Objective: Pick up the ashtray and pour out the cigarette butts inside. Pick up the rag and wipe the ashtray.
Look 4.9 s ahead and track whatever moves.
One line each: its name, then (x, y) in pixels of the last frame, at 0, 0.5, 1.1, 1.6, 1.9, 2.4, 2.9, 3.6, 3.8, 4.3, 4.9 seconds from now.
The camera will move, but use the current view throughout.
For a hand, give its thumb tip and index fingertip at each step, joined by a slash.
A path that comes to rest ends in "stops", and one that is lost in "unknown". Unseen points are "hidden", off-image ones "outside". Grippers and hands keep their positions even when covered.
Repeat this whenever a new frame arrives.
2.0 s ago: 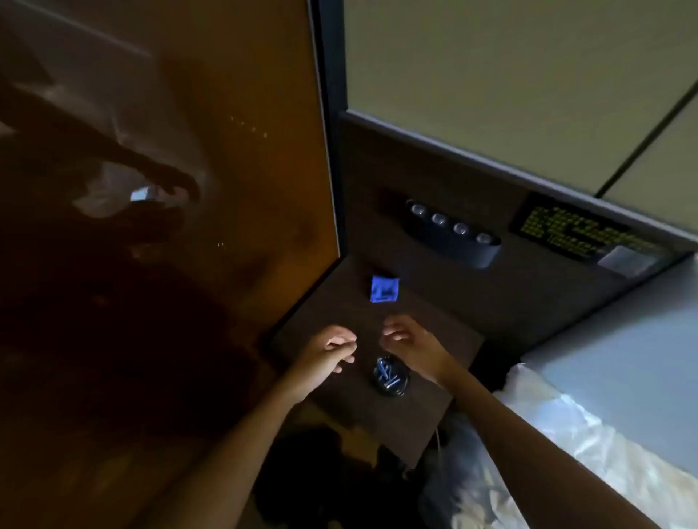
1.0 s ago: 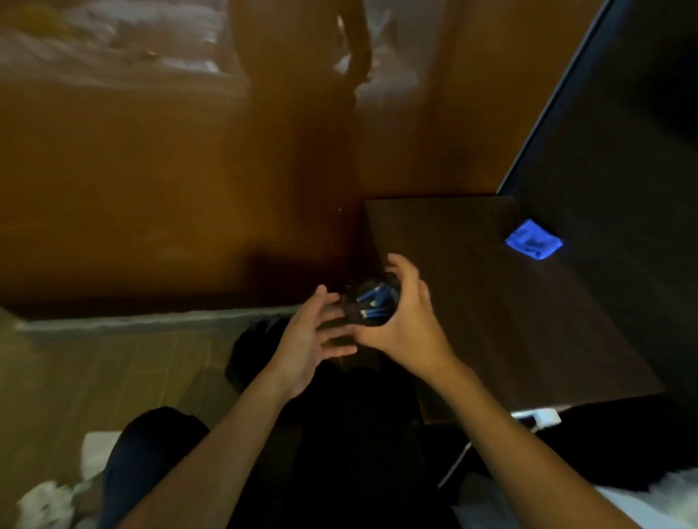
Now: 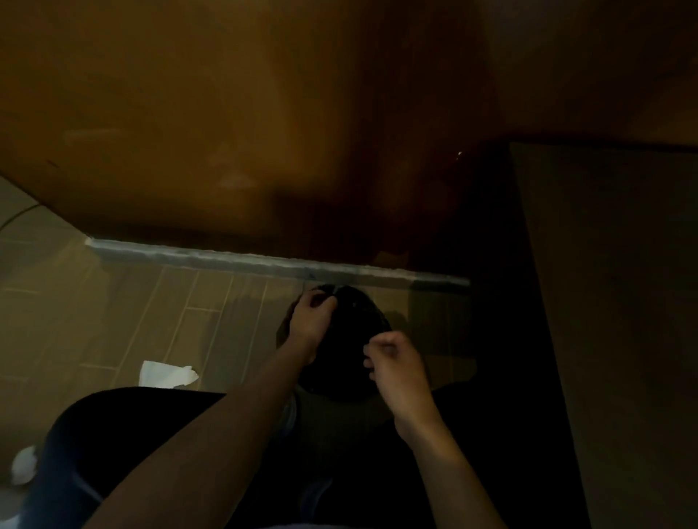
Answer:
round glass ashtray: (328, 302) (333, 303) (330, 311) (354, 284) (495, 252) (648, 326) (605, 326) (601, 346) (611, 347) (517, 316) (423, 348)
blue rag: outside outside outside outside outside outside outside outside outside (655, 278) (540, 314)
left hand: (333, 300)/(330, 295) (356, 298)/(336, 289) (354, 324)/(346, 289) (348, 259)/(355, 251) (476, 197)/(508, 209) (657, 268)/(645, 260) (611, 270)/(605, 265) (599, 284)/(611, 278) (621, 280)/(607, 267) (507, 229)/(541, 233) (401, 274)/(456, 251)
right hand: (369, 343)/(368, 340) (361, 342)/(360, 339) (364, 335)/(364, 331) (410, 293)/(408, 287) (648, 236)/(632, 221) outside outside outside outside outside (661, 228)/(664, 202)

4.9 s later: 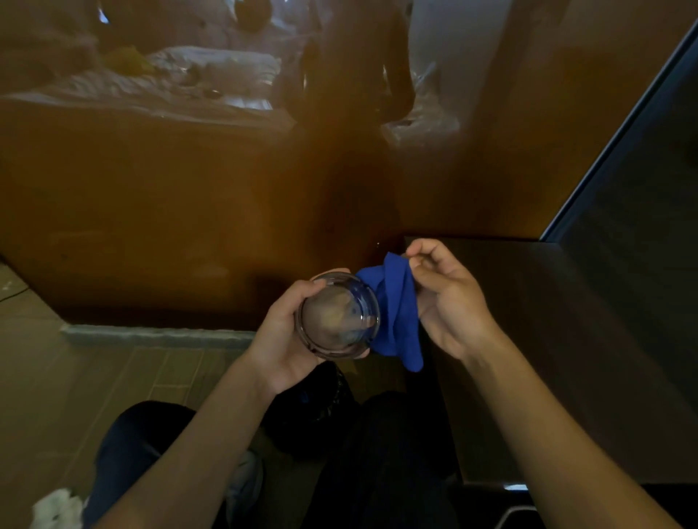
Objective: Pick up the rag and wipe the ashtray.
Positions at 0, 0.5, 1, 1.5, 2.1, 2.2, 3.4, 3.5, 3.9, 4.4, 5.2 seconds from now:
round glass ashtray: (338, 315) (321, 287) (318, 279) (287, 276) (300, 319) (302, 318) (298, 317) (297, 314) (304, 321) (301, 328) (295, 327)
blue rag: (396, 309) (368, 318) (324, 336) (331, 333) (334, 341) (328, 328) (321, 329) (312, 336) (300, 353) (307, 349) (333, 342)
left hand: (326, 283)/(352, 279) (312, 254)/(332, 250) (316, 242)/(337, 239) (284, 242)/(305, 249) (281, 281)/(308, 291) (281, 284)/(308, 293) (290, 295)/(307, 292) (286, 295)/(303, 291) (291, 301)/(306, 302) (288, 305)/(305, 303) (290, 298)/(304, 310)
right hand: (412, 261)/(406, 252) (389, 293)/(382, 285) (317, 314)/(319, 304) (351, 333)/(340, 322) (330, 315)/(325, 343) (314, 337)/(310, 335) (302, 344)/(301, 349) (299, 342)/(300, 351) (295, 340)/(291, 342) (306, 341)/(305, 341) (338, 339)/(322, 331)

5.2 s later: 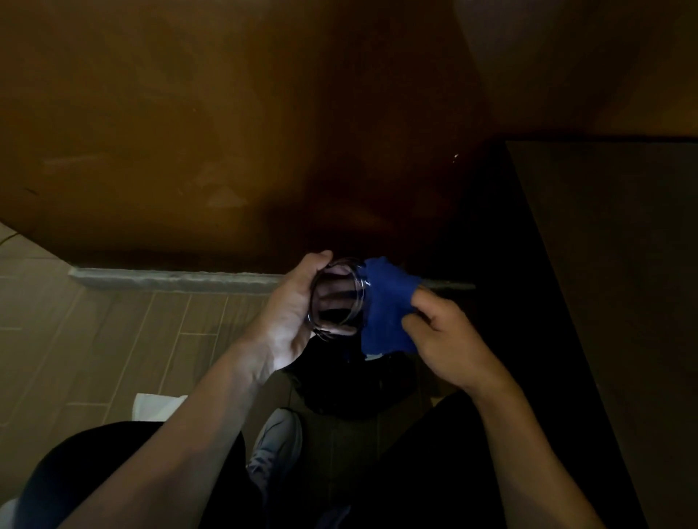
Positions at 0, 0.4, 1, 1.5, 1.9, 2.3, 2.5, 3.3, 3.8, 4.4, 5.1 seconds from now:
round glass ashtray: (337, 298) (353, 303) (346, 304) (350, 304) (351, 303) (349, 303) (352, 307) (336, 331) (336, 329) (348, 328) (354, 269)
blue rag: (388, 307) (388, 315) (379, 314) (381, 310) (382, 312) (379, 316) (390, 314) (360, 315) (359, 315) (380, 306) (376, 305)
left hand: (326, 252)/(349, 269) (346, 256)/(368, 274) (338, 254)/(359, 277) (341, 255)/(365, 278) (344, 254)/(368, 277) (343, 254)/(368, 280) (348, 256)/(374, 283) (338, 280)/(342, 310) (336, 277)/(345, 306) (357, 258)/(374, 304) (354, 259)/(351, 235)
right hand: (403, 314)/(378, 302) (383, 294)/(381, 295) (382, 282)/(373, 292) (389, 282)/(384, 301) (396, 278)/(387, 299) (393, 279)/(384, 300) (403, 275)/(390, 295) (357, 288)/(358, 304) (361, 288)/(363, 298) (401, 262)/(380, 268) (391, 281)/(373, 291)

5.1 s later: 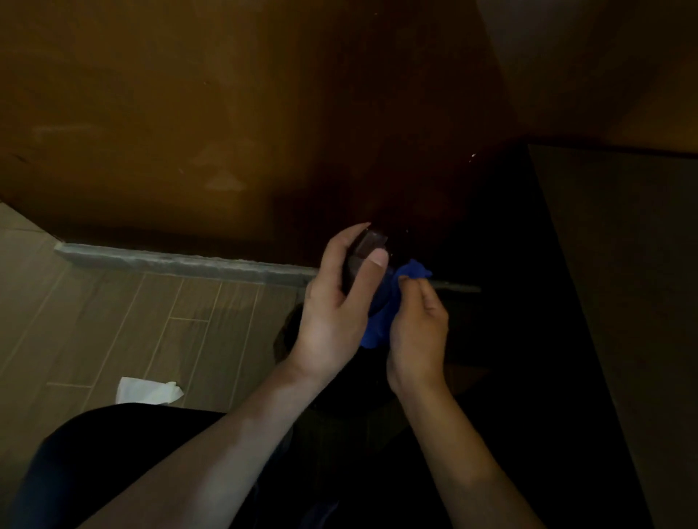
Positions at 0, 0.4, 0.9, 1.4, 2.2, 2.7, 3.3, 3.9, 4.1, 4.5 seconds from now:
round glass ashtray: (371, 265) (375, 266) (375, 269) (356, 251) (354, 256) (357, 261) (356, 280) (371, 271) (362, 281) (363, 273)
blue rag: (387, 303) (388, 309) (385, 313) (397, 288) (367, 281) (364, 296) (369, 300) (359, 328) (370, 300) (358, 335)
left hand: (372, 255)/(369, 229) (372, 258)/(368, 231) (364, 262)/(363, 235) (323, 224)/(343, 226) (321, 230)/(343, 241) (329, 229)/(352, 245) (349, 247)/(371, 252) (349, 243)/(369, 253) (357, 247)/(374, 249) (359, 246)/(363, 242)
right hand: (403, 280)/(386, 289) (405, 284)/(390, 290) (408, 285)/(389, 292) (392, 293)/(386, 297) (361, 299)/(357, 295) (358, 299)/(356, 298) (364, 275)/(361, 259) (350, 287)/(343, 293) (372, 266)/(366, 263) (363, 294)/(350, 294)

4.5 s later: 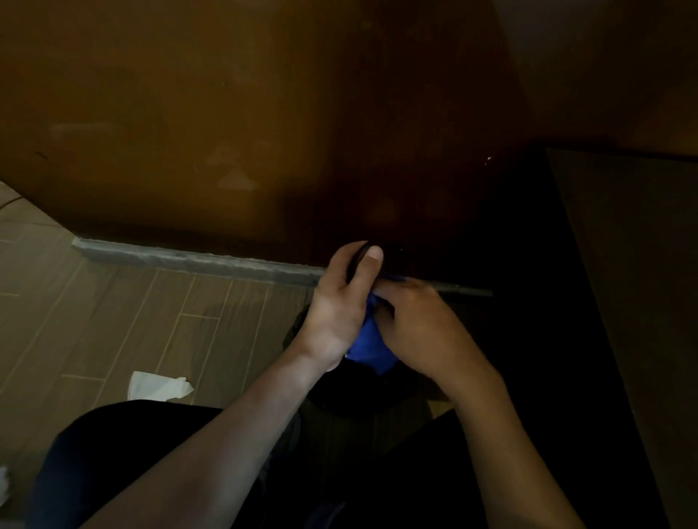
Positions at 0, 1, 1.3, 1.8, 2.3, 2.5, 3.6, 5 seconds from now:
round glass ashtray: (377, 275) (380, 269) (377, 276) (376, 292) (378, 292) (383, 298) hidden (325, 256)
blue rag: (371, 337) (410, 312) (413, 295) (403, 303) (391, 304) (386, 313) (353, 269) (373, 272)
left hand: (374, 249)/(378, 244) (364, 237)/(374, 240) (354, 234)/(379, 246) (357, 241)/(363, 261) (366, 249)/(396, 264) (393, 262)/(420, 280) (352, 250)/(382, 260) (301, 224)/(360, 237)
right hand: (377, 296)/(363, 296) (427, 285)/(430, 257) (428, 275)/(430, 243) (423, 269)/(408, 252) (410, 272)/(396, 247) (401, 263)/(386, 249) (349, 273)/(341, 245) (366, 306)/(355, 272)

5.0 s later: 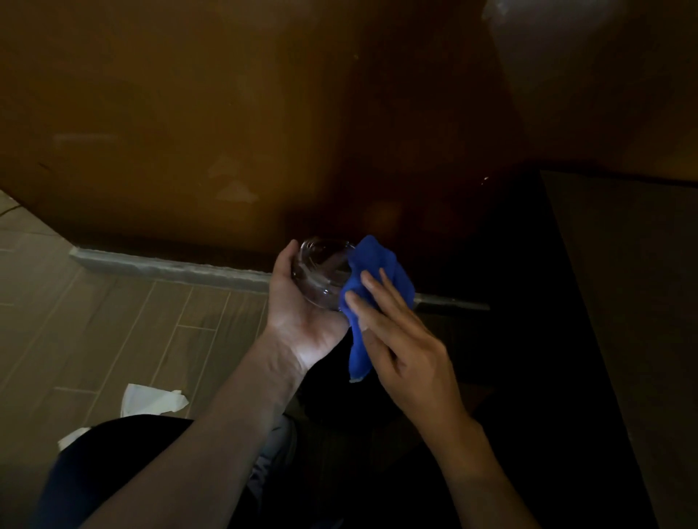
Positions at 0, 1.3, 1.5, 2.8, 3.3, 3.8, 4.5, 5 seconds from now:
round glass ashtray: (327, 274) (368, 322) (372, 313) (359, 307) (356, 294) (360, 291) stops
blue rag: (374, 290) (376, 270) (399, 333) (367, 276) (389, 318) (358, 348) (360, 347) (381, 347)
left hand: (304, 242)/(362, 256) (340, 252)/(396, 285) (347, 249)/(400, 282) (328, 241)/(381, 269) (334, 242)/(387, 271) (355, 261)/(397, 288) (339, 247)/(395, 277) (332, 243)/(382, 258)
right hand: (367, 323)/(357, 291) (379, 292)/(362, 281) (399, 274)/(382, 262) (348, 261)/(340, 259) (394, 276)/(382, 269) (367, 270)/(357, 259) (365, 305)/(361, 291) (404, 301)/(399, 291)

